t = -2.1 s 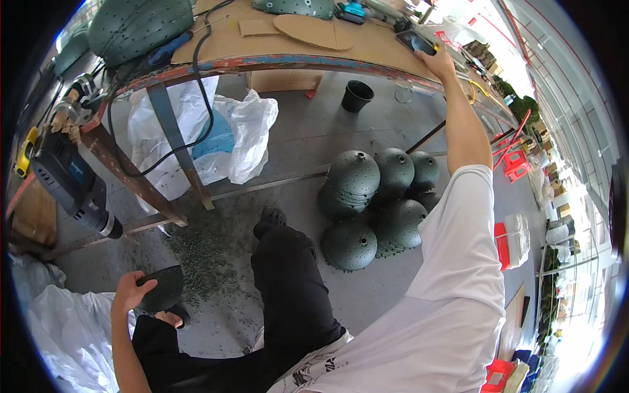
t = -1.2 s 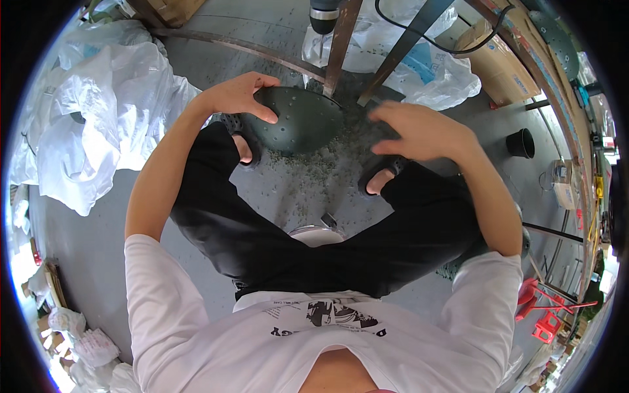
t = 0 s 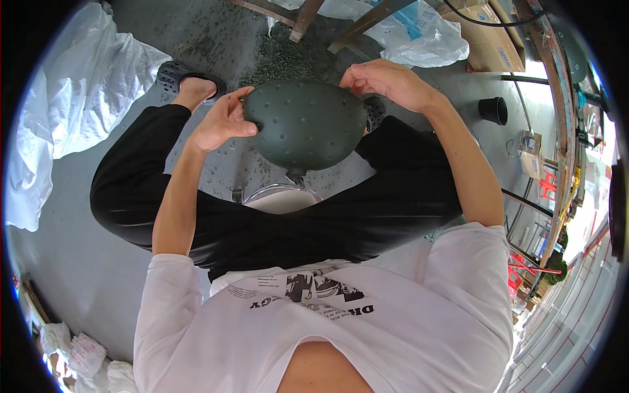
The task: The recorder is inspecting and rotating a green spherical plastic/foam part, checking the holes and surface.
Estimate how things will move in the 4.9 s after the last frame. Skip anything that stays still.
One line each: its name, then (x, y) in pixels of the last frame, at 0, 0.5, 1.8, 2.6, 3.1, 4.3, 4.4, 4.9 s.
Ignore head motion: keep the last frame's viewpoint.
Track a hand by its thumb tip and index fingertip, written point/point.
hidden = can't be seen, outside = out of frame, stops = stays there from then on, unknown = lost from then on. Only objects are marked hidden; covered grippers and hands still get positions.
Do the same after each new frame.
dark green perforated plastic dome: (305, 124) (306, 114) (322, 98) (321, 105) (310, 103) (302, 95) (300, 96) (293, 84)
left hand: (257, 129)/(266, 98) (255, 120)/(257, 85) (254, 90)/(263, 72) (274, 152)/(270, 74) (261, 148)/(258, 77) (254, 144)/(248, 73) (253, 147)/(245, 70) (258, 140)/(233, 55)
right hand: (354, 67)/(340, 88) (347, 83)/(342, 83) (374, 54)/(365, 48) (367, 58)/(358, 56) (358, 54)/(347, 60) (357, 121)/(345, 48) (355, 126)/(343, 45) (356, 123)/(343, 38)

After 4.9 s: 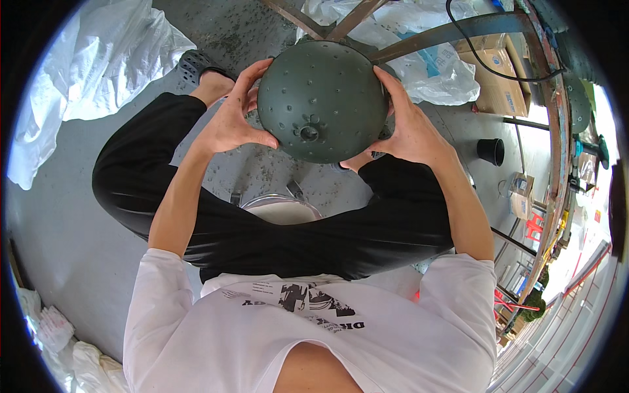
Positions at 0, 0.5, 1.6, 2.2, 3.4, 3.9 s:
dark green perforated plastic dome: (321, 101) (329, 92) (338, 55) (335, 55) stops
left hand: (279, 149)/(269, 60) (302, 135)/(289, 61) (326, 73)/(302, 5) (323, 70)/(295, 2) (322, 69)/(294, 0) unknown
right hand: (371, 149)/(376, 68) (359, 114)/(383, 61) (359, 68)/(376, 32) stops

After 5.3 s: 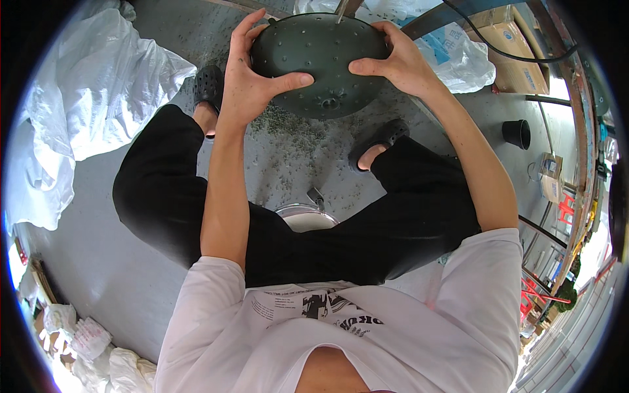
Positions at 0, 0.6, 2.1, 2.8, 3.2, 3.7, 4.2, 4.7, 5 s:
dark green perforated plastic dome: (319, 66) (318, 67) (333, 97) (331, 100) (335, 86) (343, 80) (337, 73) (333, 69) (330, 67)
left hand: (310, 80)/(263, 12) (310, 80)/(266, 12) (330, 115)/(323, 56) (318, 102)/(312, 63) (289, 81)/(293, 53) (289, 86)/(290, 61) (282, 76)/(282, 54) (315, 86)/(279, 41) (311, 80)/(277, 34)
right hand: (346, 71)/(365, 30) (347, 69)/(368, 32) (347, 117)/(348, 56) (383, 61)/(376, 59) (394, 61)/(379, 62) (386, 63)/(382, 60) (366, 67)/(370, 42) (354, 68)/(364, 27) (353, 62)/(363, 25)

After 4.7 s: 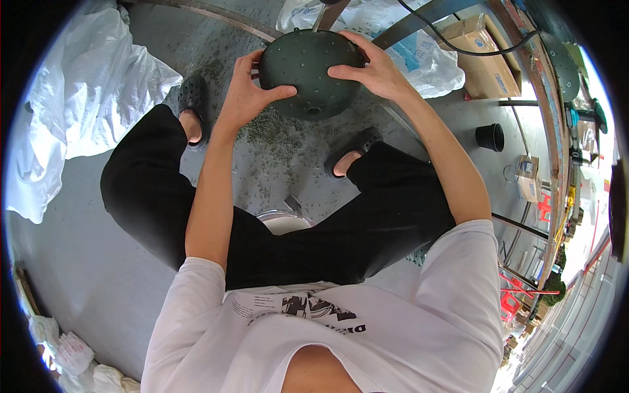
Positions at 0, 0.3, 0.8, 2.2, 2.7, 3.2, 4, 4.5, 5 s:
dark green perforated plastic dome: (311, 75) (308, 73) (303, 70) (302, 69) (301, 69) (299, 71) (308, 65) (311, 91) (314, 99)
left hand: (294, 90)/(263, 49) (291, 84)/(262, 43) (289, 75)/(257, 36) (292, 76)/(258, 36) (289, 74)/(256, 37) (291, 73)/(255, 37) (294, 64)/(258, 30) (291, 97)/(266, 50) (300, 109)/(292, 66)
right hand: (329, 72)/(340, 37) (329, 67)/(339, 36) (323, 60)/(336, 33) (324, 59)/(337, 32) (324, 58)/(336, 32) (323, 58)/(337, 33) (329, 44)/(341, 25) (322, 94)/(328, 52) (330, 83)/(325, 50)

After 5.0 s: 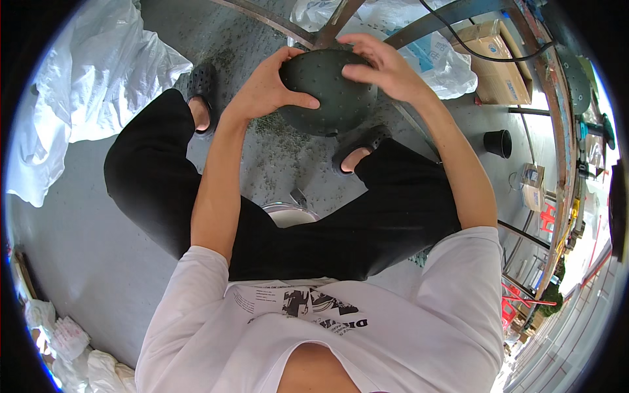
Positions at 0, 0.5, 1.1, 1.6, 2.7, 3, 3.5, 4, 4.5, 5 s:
dark green perforated plastic dome: (327, 92) (324, 81) (330, 85) (324, 73) (319, 66) stops
left hand: (313, 102)/(307, 58) (297, 94)/(288, 54) (322, 98)/(303, 41) (318, 78)/(290, 32) (314, 62)/(286, 24) (315, 62)/(287, 23) (314, 60)/(290, 24) (320, 54)/(286, 19) stops
right hand: (345, 77)/(341, 45) (371, 69)/(361, 60) (354, 65)/(350, 49) (345, 81)/(356, 37) (343, 64)/(357, 32) stops

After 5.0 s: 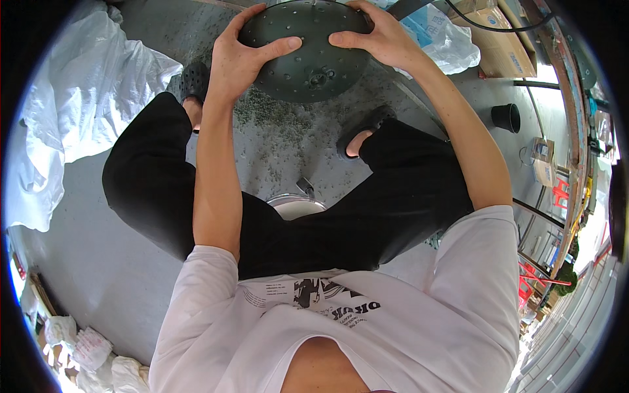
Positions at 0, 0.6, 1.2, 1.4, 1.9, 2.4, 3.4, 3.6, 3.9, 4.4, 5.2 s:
dark green perforated plastic dome: (306, 51) (304, 50) (305, 45) (313, 60) (316, 69) (308, 55) (316, 50) (310, 49) (308, 52) stops
left hand: (302, 37)/(262, 7) (304, 37)/(263, 6) (298, 38)/(265, 2) (305, 63)/(275, 20) (299, 38)/(294, 33) (265, 36)/(264, 28) (304, 65)/(265, 21) (300, 64)/(261, 21) (298, 66)/(258, 22) (294, 65)/(252, 20) (294, 64)/(252, 20)
right hand: (327, 37)/(343, 11) (326, 36)/(343, 9) (329, 30)/(337, 2) (333, 59)/(341, 18) (332, 77)/(332, 27) (365, 41)/(358, 27) (338, 59)/(355, 17) (335, 62)/(355, 13) (334, 62)/(351, 14) (330, 60)/(347, 10) (331, 59)/(347, 10)

